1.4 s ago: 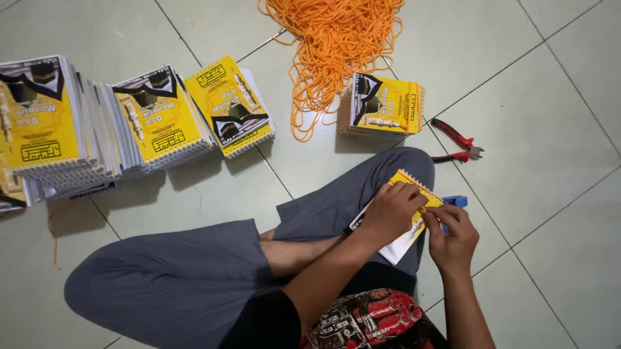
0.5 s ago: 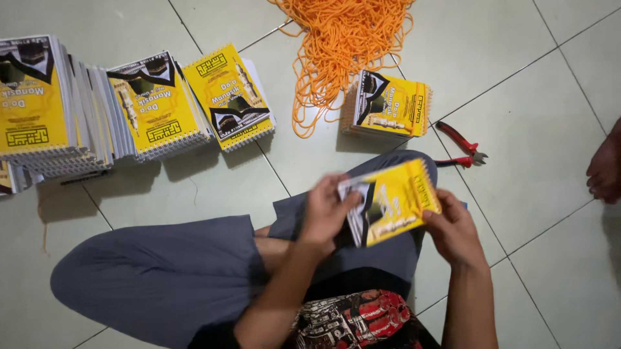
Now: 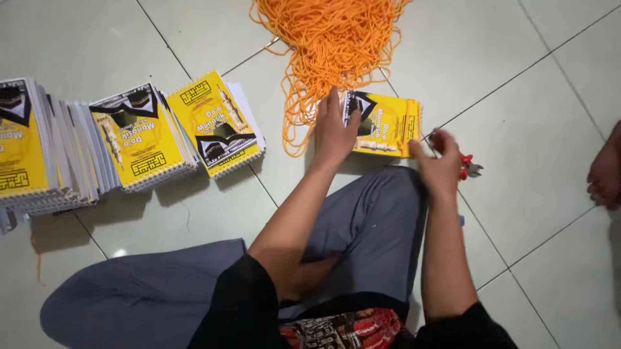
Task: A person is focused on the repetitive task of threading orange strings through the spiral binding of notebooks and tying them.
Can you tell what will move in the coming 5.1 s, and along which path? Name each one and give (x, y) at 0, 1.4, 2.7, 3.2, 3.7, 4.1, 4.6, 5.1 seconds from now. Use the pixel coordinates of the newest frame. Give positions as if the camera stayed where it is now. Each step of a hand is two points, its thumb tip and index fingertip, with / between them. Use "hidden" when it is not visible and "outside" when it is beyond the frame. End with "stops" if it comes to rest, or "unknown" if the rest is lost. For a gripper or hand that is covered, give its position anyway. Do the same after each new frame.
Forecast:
yellow spiral notebook: (213, 123) (213, 123) (213, 123) (213, 123) (213, 123) (213, 123) (231, 184) (289, 256)
orange string: hidden hidden (390, 257) (355, 261) (289, 269) (329, 246) (328, 228) (435, 305)
left hand: (360, 119)/(338, 96) (314, 105)/(316, 103) (250, 280)/(234, 287) (205, 276)/(197, 290) (275, 286)/(281, 288) (276, 159)/(237, 107) (250, 198)/(248, 174) (247, 285)/(250, 234)
right hand: (411, 150)/(436, 136) (461, 98)/(449, 106) (593, 269)/(597, 282) (514, 277)/(524, 286) (272, 287)/(261, 255) (336, 236)/(332, 232) (347, 207)/(346, 187) (311, 222)/(314, 226)

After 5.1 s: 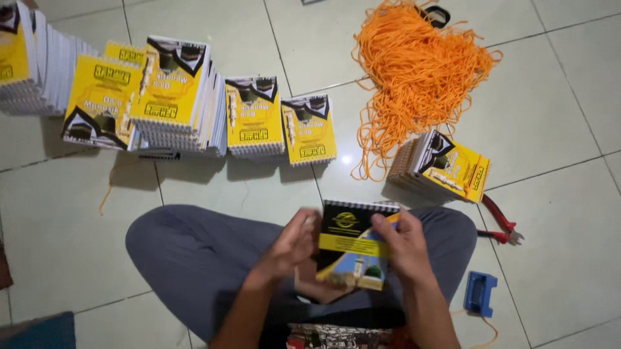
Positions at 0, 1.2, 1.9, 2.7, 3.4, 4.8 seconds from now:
yellow spiral notebook: (354, 244) (311, 238) (314, 235) (317, 236) (318, 231) (322, 224)
orange string: (480, 328) (332, 191) (331, 207) (330, 208) (315, 194) (371, 214)
left hand: (314, 254)/(322, 216) (306, 220)/(324, 204) (309, 222)/(326, 201) (313, 225)/(326, 204) (313, 220)/(327, 201) (326, 218)/(331, 203)
right hand: (374, 225)/(375, 230) (347, 195)/(349, 190) (346, 211)/(350, 214) (348, 211)/(348, 225) (342, 214)/(325, 206) (370, 228)/(389, 213)

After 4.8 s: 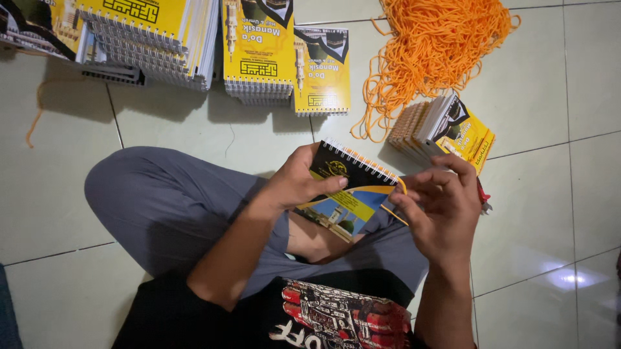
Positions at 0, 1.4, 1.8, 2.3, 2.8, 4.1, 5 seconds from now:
yellow spiral notebook: (347, 192) (348, 192) (346, 187) (379, 157) (431, 134) (419, 161) (419, 161)
orange string: (401, 185) (393, 189) (370, 171) (373, 152) (380, 142) (429, 222) (402, 160)
left hand: (346, 184)/(350, 165) (348, 189)/(353, 167) (349, 191)/(349, 170) (355, 144)/(371, 133) (279, 218)/(243, 207) (346, 168)/(339, 179) (409, 170)/(405, 163)
right hand: (398, 200)/(421, 186) (414, 195)/(399, 170) (369, 221)/(376, 163) (368, 173)/(376, 156) (402, 151)/(413, 142) (519, 278)/(500, 280) (409, 178)/(417, 173)

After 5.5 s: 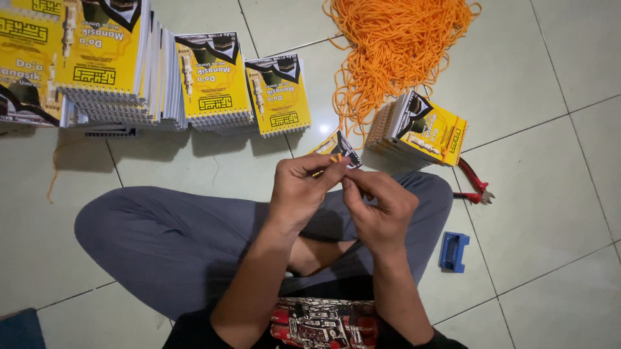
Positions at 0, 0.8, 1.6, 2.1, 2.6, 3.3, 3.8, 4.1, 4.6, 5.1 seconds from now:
orange string: (339, 160) (325, 193) (347, 170) (331, 188) (327, 199) (335, 200) (337, 197) (334, 197) (345, 195) (346, 197)
left hand: (349, 167)/(349, 165) (339, 201)/(338, 208) (343, 184)/(351, 169) (351, 201)/(349, 191) (341, 208)/(341, 197) (337, 207)/(340, 206) (341, 207)/(348, 203) (338, 202)/(345, 194) (344, 205)/(352, 199) (342, 204)/(343, 204)
right hand: (347, 181)/(345, 176) (345, 205)/(344, 201) (354, 182)/(354, 183) (350, 189)/(344, 192) (340, 202)/(342, 202) (342, 207)/(341, 205) (351, 199)/(351, 202) (349, 197)/(343, 196) (352, 197)/(344, 196) (344, 209)/(349, 193)

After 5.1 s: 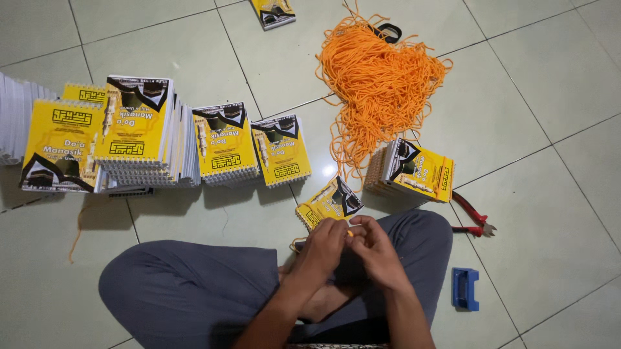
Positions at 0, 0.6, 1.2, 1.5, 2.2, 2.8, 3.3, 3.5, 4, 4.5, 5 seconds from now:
orange string: (348, 233) (333, 224) (344, 226) (347, 230) (346, 236) (340, 229) (334, 241) (337, 242) (346, 249) (348, 247) (336, 241)
left hand: (345, 239)/(347, 239) (330, 229)/(336, 228) (341, 236)/(347, 230) (341, 238)/(350, 235) (338, 243)/(347, 240) (335, 239)/(339, 232) (343, 251)/(346, 243) (345, 251)/(346, 251) (342, 263)/(350, 256) (342, 254)/(350, 253) (351, 250)/(350, 248)
right hand: (348, 244)/(351, 229) (337, 240)/(337, 228) (347, 235)/(349, 231) (348, 241)/(351, 233) (349, 244)/(354, 237) (343, 240)/(346, 235) (344, 248)/(344, 249) (345, 249)/(346, 251) (347, 257)/(351, 259) (350, 256)/(355, 259) (356, 252)/(362, 258)

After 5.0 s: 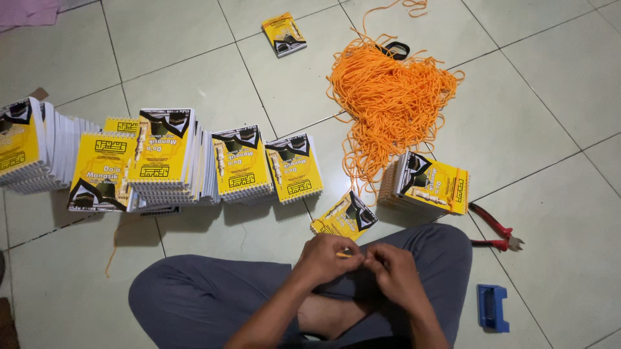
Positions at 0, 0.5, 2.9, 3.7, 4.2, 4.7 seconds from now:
yellow spiral notebook: (344, 218) (344, 218) (291, 224) (202, 156) outside (354, 162)
orange string: (345, 255) (370, 232) (464, 186) (376, 250) (392, 235) (386, 206)
left hand: (360, 263)/(359, 262) (370, 249)/(362, 259) (272, 230)/(294, 221) (207, 133)/(194, 134) outside/(370, 337) (342, 168)/(336, 175)
right hand: (366, 266)/(373, 272) (361, 231)/(354, 229) unknown

